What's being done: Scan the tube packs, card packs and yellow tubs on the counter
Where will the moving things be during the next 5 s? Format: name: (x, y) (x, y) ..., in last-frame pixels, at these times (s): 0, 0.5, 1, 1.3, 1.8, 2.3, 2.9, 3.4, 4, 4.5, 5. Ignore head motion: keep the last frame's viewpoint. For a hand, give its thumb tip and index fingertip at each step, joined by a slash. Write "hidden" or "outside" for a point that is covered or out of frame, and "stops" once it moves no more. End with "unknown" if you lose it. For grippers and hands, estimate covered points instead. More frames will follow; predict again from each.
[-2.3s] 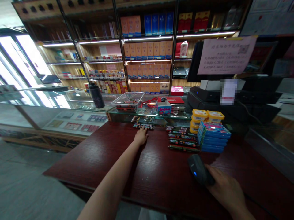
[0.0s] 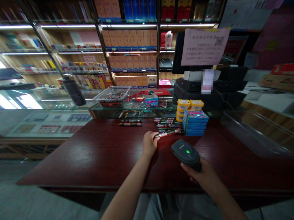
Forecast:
black barcode scanner: (186, 154) (181, 149) (182, 151) (182, 151) (182, 151) (183, 152) (183, 150) stops
dark tube pack: (168, 133) (166, 134) (138, 130) (132, 128) (131, 125) (133, 123) stops
left hand: (158, 138)/(159, 134) (155, 137)/(157, 133) (129, 132)/(131, 127) (124, 130)/(127, 128) (137, 130)/(135, 125) (143, 131)/(143, 124) (144, 128)/(142, 122) (161, 132)/(163, 129) (162, 140)/(162, 138) (159, 139)/(160, 136) (158, 137)/(159, 135)
right hand: (182, 163)/(184, 162) (189, 155)/(186, 148) (189, 156)/(186, 149) (189, 156)/(186, 149) (190, 155)/(186, 149) (190, 155)/(186, 149) (190, 156)/(186, 149) (190, 155)/(185, 148) (190, 156)/(186, 148) (186, 155)/(184, 147) unknown

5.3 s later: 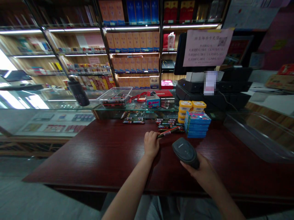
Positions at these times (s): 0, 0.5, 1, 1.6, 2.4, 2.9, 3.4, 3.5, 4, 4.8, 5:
dark tube pack: (168, 132) (167, 130) (138, 126) (133, 125) stops
dark tube pack: (171, 131) (171, 131) (171, 131) (171, 131) (171, 131) (171, 131) (172, 130) (170, 128) (166, 137) stops
left hand: (159, 138)/(160, 136) (157, 136)/(159, 133) (130, 130)/(132, 127) (134, 131)/(136, 127) (144, 131)/(145, 128) (161, 129)/(162, 126) (160, 129)/(162, 129) (157, 132)/(160, 131) (154, 139)/(158, 136) (157, 142)/(158, 139) (158, 142)/(158, 139)
right hand: (184, 161)/(184, 155) (190, 158)/(186, 151) (191, 159)/(185, 152) (190, 160)/(184, 153) (190, 159)/(184, 152) (190, 158)/(185, 151) (190, 158)/(185, 150) (190, 158)/(185, 151) (191, 159)/(185, 152) (178, 159)/(179, 153) (177, 159)/(179, 155)

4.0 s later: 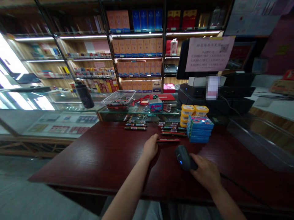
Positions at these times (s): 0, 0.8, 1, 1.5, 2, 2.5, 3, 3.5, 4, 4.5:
dark tube pack: (168, 141) (167, 140) (167, 140) (167, 140) (163, 135) (138, 131) stops
left hand: (157, 143)/(160, 140) (160, 145)/(161, 142) (160, 146)/(161, 143) (160, 144)/(161, 142) (153, 138)/(155, 134) (131, 133)/(133, 128) (141, 135)/(143, 131) (144, 135)/(143, 129) (167, 135)/(168, 134) (164, 142)/(167, 139)
right hand: (194, 164)/(188, 156) (181, 163)/(182, 157) (180, 164)/(181, 159) (183, 166)/(184, 162) (192, 161)/(188, 153) stops

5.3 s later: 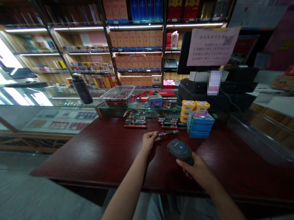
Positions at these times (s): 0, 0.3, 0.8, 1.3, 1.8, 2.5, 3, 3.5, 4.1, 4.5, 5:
black barcode scanner: (181, 150) (183, 151) (184, 148) (184, 148) (183, 149) (183, 149) (182, 148) (183, 147) (183, 147) (185, 145) (185, 143)
dark tube pack: (167, 133) (167, 133) (165, 134) (146, 130) (136, 128) stops
dark tube pack: hidden hidden hidden (174, 128) (174, 128) (174, 128) (174, 128) (174, 126) (165, 129) stops
left hand: (159, 133)/(159, 133) (158, 132)/(159, 132) (154, 131)/(155, 131) (132, 128)/(136, 129) (138, 133)/(136, 127) (149, 133)/(147, 127) (165, 125)/(166, 124) (164, 126)/(166, 125) (159, 135)/(161, 133) stops
right hand: (178, 159)/(179, 158) (178, 159)/(182, 159) (189, 155)/(188, 149) (190, 154)/(187, 147) (190, 154)/(187, 148) (190, 154)/(187, 148) (190, 154)/(186, 148) (189, 154)/(186, 147) (188, 154)/(187, 147) (182, 153)/(184, 148) (188, 151)/(188, 146)

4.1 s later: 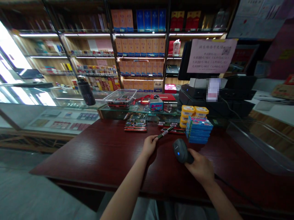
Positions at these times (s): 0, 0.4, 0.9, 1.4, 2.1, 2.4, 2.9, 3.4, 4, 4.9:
dark tube pack: (165, 133) (165, 134) (165, 133) (154, 135) (136, 133) (133, 133) stops
dark tube pack: hidden hidden hidden (173, 132) (173, 132) (173, 132) (173, 132) (176, 132) (166, 133) (166, 133)
left hand: (158, 138)/(160, 137) (158, 139)/(161, 137) (157, 139)/(160, 137) (145, 137)/(149, 133) (147, 135)/(145, 131) (146, 134)/(140, 131) (154, 134)/(153, 131) (167, 135)/(167, 133) (159, 139)/(160, 139) (159, 138)/(160, 139)

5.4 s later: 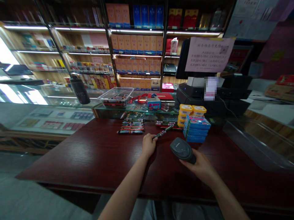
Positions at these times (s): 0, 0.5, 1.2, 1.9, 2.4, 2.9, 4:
dark tube pack: (163, 133) (162, 132) (133, 136) stops
dark tube pack: hidden hidden (166, 124) (166, 124) (168, 123) (164, 127) (162, 134)
left hand: (156, 138)/(158, 138) (155, 138)/(157, 137) (124, 136)/(128, 132) (138, 134)/(141, 131) (160, 124)/(161, 125) (157, 132)/(159, 131) (156, 140)/(157, 139)
right hand: (181, 158)/(181, 151) (185, 154)/(183, 148) (184, 153)/(183, 149) (185, 153)/(184, 148) (185, 153)/(184, 148) (185, 152)/(184, 147) (181, 152)/(182, 150)

